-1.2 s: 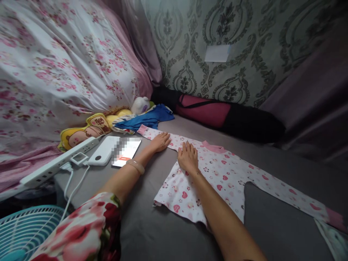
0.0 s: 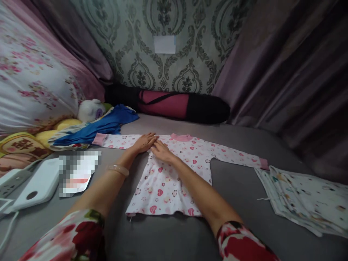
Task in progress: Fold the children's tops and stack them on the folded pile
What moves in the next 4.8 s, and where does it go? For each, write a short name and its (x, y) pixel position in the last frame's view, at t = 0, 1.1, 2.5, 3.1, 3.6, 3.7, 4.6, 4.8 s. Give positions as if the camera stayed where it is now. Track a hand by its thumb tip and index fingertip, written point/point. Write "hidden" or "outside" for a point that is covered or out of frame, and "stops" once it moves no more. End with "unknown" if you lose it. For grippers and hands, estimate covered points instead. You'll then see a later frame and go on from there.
left hand: (155, 140)/(158, 137) (174, 143)/(174, 136) (222, 213)/(222, 217) (230, 214)/(225, 212) outside/(212, 248) (184, 239)/(184, 229) (139, 202)/(139, 192) (125, 206)/(131, 188)
right hand: (154, 148)/(154, 142) (192, 141)/(192, 134) (218, 156)/(211, 155) (219, 157)/(212, 154) (191, 180)/(193, 166) (194, 185)/(195, 170) (204, 195)/(202, 178) (204, 196)/(202, 178)

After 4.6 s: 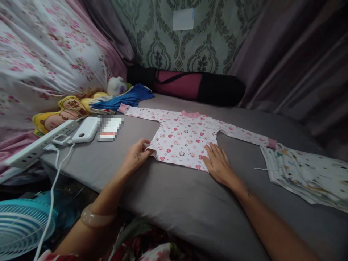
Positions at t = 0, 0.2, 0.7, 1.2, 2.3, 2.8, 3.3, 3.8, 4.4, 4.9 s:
left hand: (151, 149)/(151, 145) (140, 151)/(145, 142) (142, 155)/(149, 152) (141, 155)/(147, 153) (140, 154)/(146, 153) (138, 156)/(144, 157) (142, 151)/(141, 156) (140, 152)/(139, 152) (156, 149)/(163, 142) (165, 149)/(164, 139)
right hand: (204, 157)/(204, 147) (204, 158)/(205, 146) (196, 138)/(196, 131) (191, 158)/(189, 144) (157, 122)/(157, 120) (161, 117)/(159, 116) (173, 117)/(172, 114) (146, 144)/(151, 135) (168, 147)/(166, 138) (192, 150)/(196, 140)

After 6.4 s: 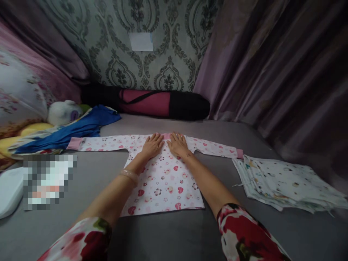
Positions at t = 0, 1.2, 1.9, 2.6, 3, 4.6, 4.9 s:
left hand: (164, 142)/(163, 136) (167, 144)/(169, 140) (189, 137)/(192, 136) (190, 135)/(190, 136) (193, 138)/(192, 139) (192, 146)/(191, 141) (172, 135)/(170, 134)

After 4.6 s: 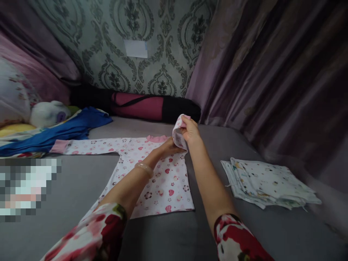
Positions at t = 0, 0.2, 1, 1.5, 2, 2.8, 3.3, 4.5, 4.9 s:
left hand: (183, 149)/(183, 144) (164, 138)/(162, 137) (143, 135)/(142, 139) (137, 139)/(138, 140) (139, 140)/(138, 135) (148, 145)/(144, 138) (147, 145)/(143, 139) (128, 137)/(128, 132) (125, 136)/(126, 132)
right hand: (180, 115)/(183, 117) (172, 117)/(174, 117) (147, 133)/(145, 139) (162, 143)/(169, 137) (160, 143)/(168, 137) (170, 143)/(177, 137) (167, 143)/(174, 138) (158, 141)/(164, 135) (146, 142)/(152, 135)

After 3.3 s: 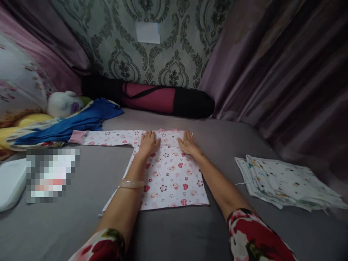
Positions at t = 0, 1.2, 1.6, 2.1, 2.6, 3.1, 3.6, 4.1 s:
left hand: (159, 139)/(154, 132) (141, 130)/(140, 125) (137, 129)/(138, 125) (112, 115)/(114, 112) unknown
right hand: (178, 137)/(185, 132) (170, 134)/(175, 128) (158, 135)/(163, 128) (147, 137)/(150, 130) (134, 139)/(139, 132) (132, 140)/(137, 131) (128, 141)/(139, 131) (134, 137)/(139, 127)

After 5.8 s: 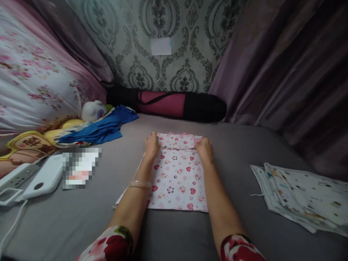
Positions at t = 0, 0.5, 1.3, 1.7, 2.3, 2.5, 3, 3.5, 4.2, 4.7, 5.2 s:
left hand: (156, 143)/(158, 133) (164, 142)/(165, 137) (163, 143)/(156, 135) (169, 144)/(169, 137) (174, 144)/(174, 137) (166, 140)/(164, 134) (170, 143)/(169, 136) (164, 146)/(162, 137) (169, 213)/(178, 194) unknown
right hand: (200, 142)/(199, 140) (166, 144)/(167, 136) (186, 143)/(192, 137) (186, 142)/(186, 135) (178, 142)/(181, 134) (169, 141)/(169, 134) (181, 141)/(185, 134) (190, 143)/(193, 136) (186, 207)/(177, 191) (213, 219)/(203, 208) (217, 212)/(205, 206)

